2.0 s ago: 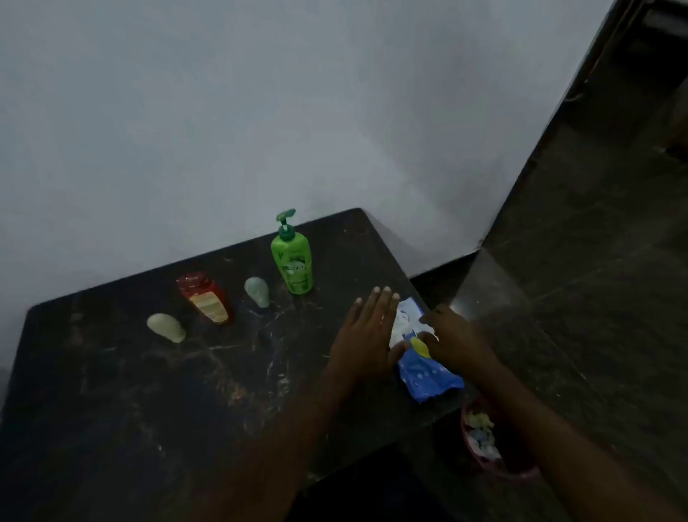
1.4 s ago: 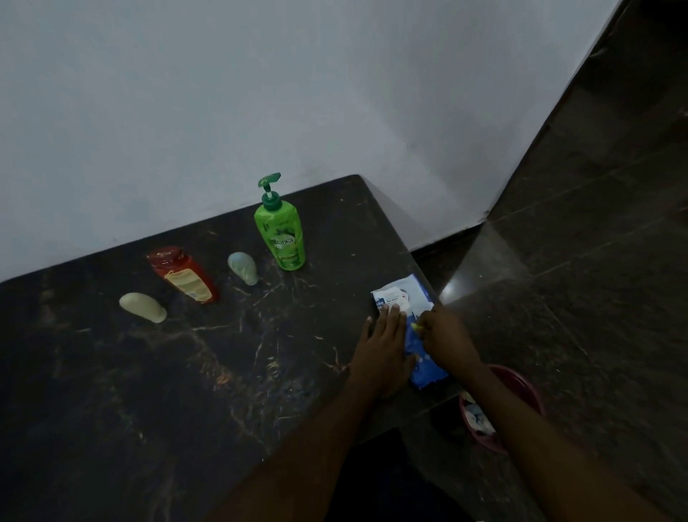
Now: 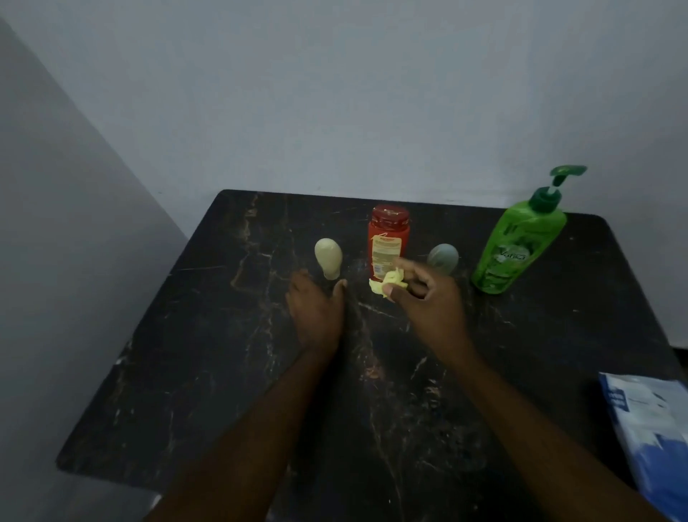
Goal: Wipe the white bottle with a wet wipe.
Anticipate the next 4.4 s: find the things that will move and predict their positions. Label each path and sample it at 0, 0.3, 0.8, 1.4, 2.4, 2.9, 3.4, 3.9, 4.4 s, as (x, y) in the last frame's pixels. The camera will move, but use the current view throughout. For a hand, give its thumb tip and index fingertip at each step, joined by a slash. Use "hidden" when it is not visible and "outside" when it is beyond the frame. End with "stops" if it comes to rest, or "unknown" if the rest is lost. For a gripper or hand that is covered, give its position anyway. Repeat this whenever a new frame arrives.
small off-white bottle: (329, 257) (329, 257) (330, 266) (382, 374) (407, 409) (407, 406) (409, 407) (414, 395) (413, 397)
yellow wet wipe: (388, 283) (373, 289) (378, 303) (411, 399) (421, 427) (421, 422) (436, 412) (445, 400) (449, 399)
left hand: (343, 281)/(309, 272) (344, 275)/(319, 265) (339, 284)/(321, 275) (378, 394)/(366, 388) (400, 424)/(395, 391) (399, 422)/(392, 393) (398, 422)/(386, 402) (401, 409)/(392, 389) (400, 409)/(394, 389)
right hand: (387, 286)/(391, 260) (376, 288)/(373, 273) (381, 303)/(378, 288) (412, 402)/(410, 388) (413, 426)/(406, 414) (416, 421)/(409, 410) (430, 412)/(426, 404) (440, 399)/(436, 388) (441, 396)/(439, 384)

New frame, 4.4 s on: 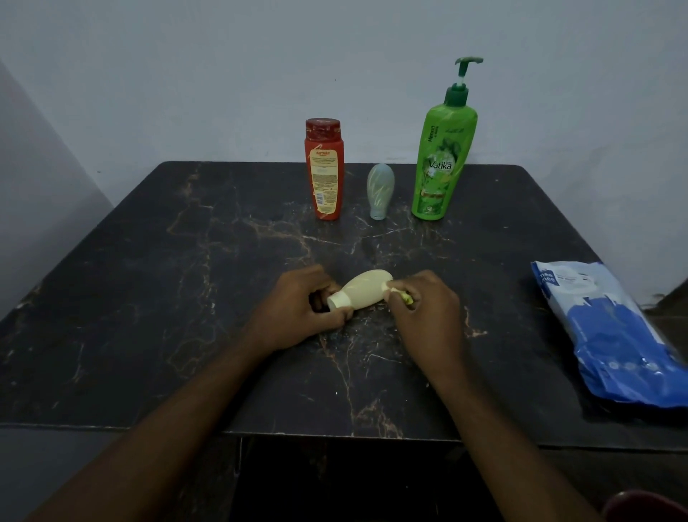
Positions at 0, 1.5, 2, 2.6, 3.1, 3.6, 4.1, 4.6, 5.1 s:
yellow wet wipe: (400, 294) (394, 301) (383, 299) (401, 295) (381, 298) (374, 297) (378, 299) (367, 304) (376, 294)
right hand: (392, 291)/(388, 281) (381, 300)/(379, 290) (380, 301)/(383, 296) (397, 291)/(398, 292) (379, 300)/(376, 290) (369, 298)/(366, 288) (378, 299)/(374, 289) (370, 309)/(364, 295) (378, 298)/(375, 283)

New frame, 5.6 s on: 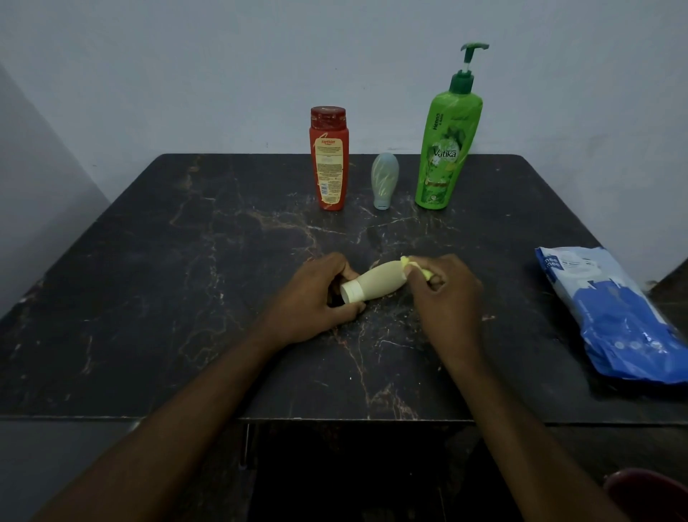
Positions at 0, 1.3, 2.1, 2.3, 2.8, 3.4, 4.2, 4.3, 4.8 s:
yellow wet wipe: (414, 268) (405, 268) (416, 274) (378, 282) (424, 276) (390, 286) (374, 292) (397, 287) (392, 288)
right hand: (413, 265)/(414, 254) (412, 273)/(398, 253) (410, 273)/(410, 259) (379, 286)/(374, 271) (417, 271)/(413, 259) (389, 290)/(385, 274) (373, 293)/(367, 282) (392, 283)/(387, 276) (388, 293)/(385, 271)

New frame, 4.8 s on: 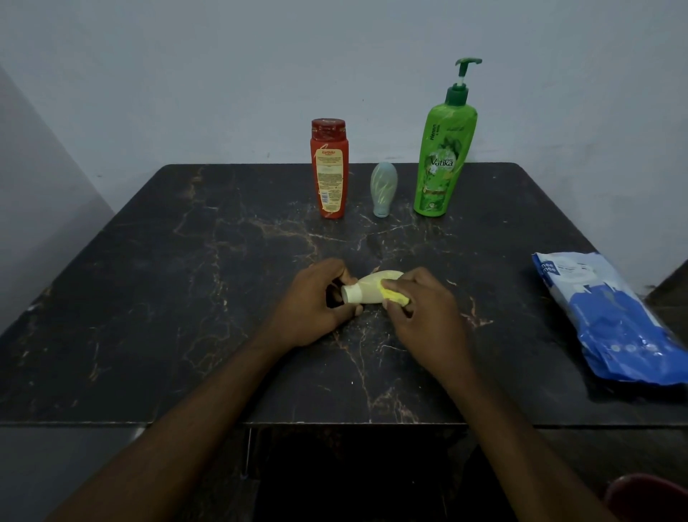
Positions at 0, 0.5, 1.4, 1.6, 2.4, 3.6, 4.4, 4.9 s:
yellow wet wipe: (392, 294) (383, 299) (408, 286) (398, 286) (377, 295) (382, 289) (406, 281) (409, 281)
left hand: (360, 307)/(351, 287) (362, 310)/(353, 288) (362, 309)/(353, 288) (362, 309)/(353, 288) (363, 311)/(355, 288) (361, 307)/(357, 285) (362, 301)/(361, 270) (363, 305)/(362, 274)
right hand: (388, 299)/(385, 278) (378, 299)/(376, 292) (400, 289)/(412, 276) (398, 291)/(401, 279) (374, 301)/(373, 286) (381, 295)/(379, 277) (403, 283)/(411, 269) (407, 279)/(409, 270)

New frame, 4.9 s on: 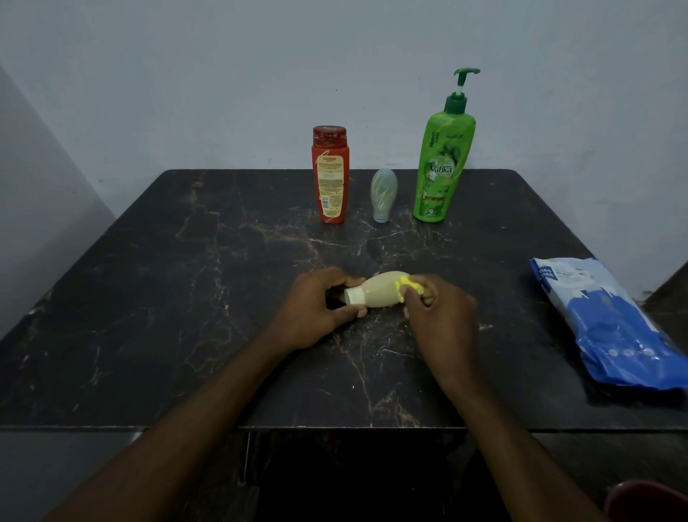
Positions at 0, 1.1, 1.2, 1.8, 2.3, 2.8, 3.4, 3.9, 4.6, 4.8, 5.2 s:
small off-white bottle: (380, 290) (376, 293) (372, 290) (374, 290) (375, 289) (374, 287) (377, 276) (373, 258) (381, 270) (376, 278) (360, 288)
yellow wet wipe: (410, 285) (392, 285) (372, 292) (391, 290) (403, 285) (365, 297) (420, 274) (374, 282) (423, 254) (410, 259) (382, 273)
left hand: (364, 309)/(363, 278) (363, 312)/(358, 288) (362, 312)/(358, 288) (361, 311)/(357, 286) (360, 307)/(358, 285) (361, 303)/(361, 276) (348, 286)/(351, 264) (351, 288)/(356, 274) (353, 284)/(359, 273) (351, 281)/(353, 270) (354, 271)/(350, 269)
right hand: (407, 284)/(409, 274) (394, 293)/(391, 271) (381, 296)/(377, 278) (390, 293)/(393, 281) (404, 281)/(406, 268) (372, 304)/(364, 286) (420, 275)/(417, 260) (377, 286)/(370, 282) (424, 252)/(416, 243) (413, 263)/(408, 251) (379, 276)/(376, 264)

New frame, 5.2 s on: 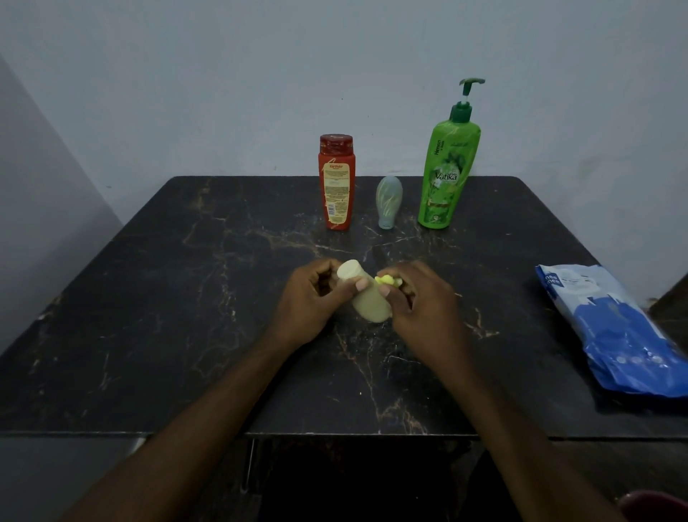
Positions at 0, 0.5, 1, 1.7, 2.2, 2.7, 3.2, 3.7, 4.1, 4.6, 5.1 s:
small off-white bottle: (367, 295) (351, 288) (352, 283) (359, 283) (364, 288) (359, 294) (368, 298) (369, 288) (354, 278) (355, 286) (356, 288)
yellow wet wipe: (388, 280) (390, 279) (397, 276) (384, 288) (379, 282) (395, 299) (382, 293) (393, 299) (397, 271) (384, 288) (386, 295)
left hand: (361, 278)/(357, 276) (370, 286)/(362, 269) (367, 292)/(358, 275) (356, 288)/(359, 295) (369, 300)/(363, 283) (365, 308)/(363, 285) (352, 311)/(365, 290) (373, 302)/(368, 285) (363, 291)/(358, 274) (362, 299)/(361, 281) (362, 301)/(363, 281)
right hand: (386, 283)/(382, 272) (390, 274)/(385, 270) (405, 271)/(393, 255) (383, 289)/(379, 276) (387, 289)/(382, 272) (384, 300)/(383, 290) (387, 286)/(380, 280) (392, 283)/(384, 275) (401, 268)/(396, 260) (388, 288)/(386, 274) (387, 291)/(388, 283)

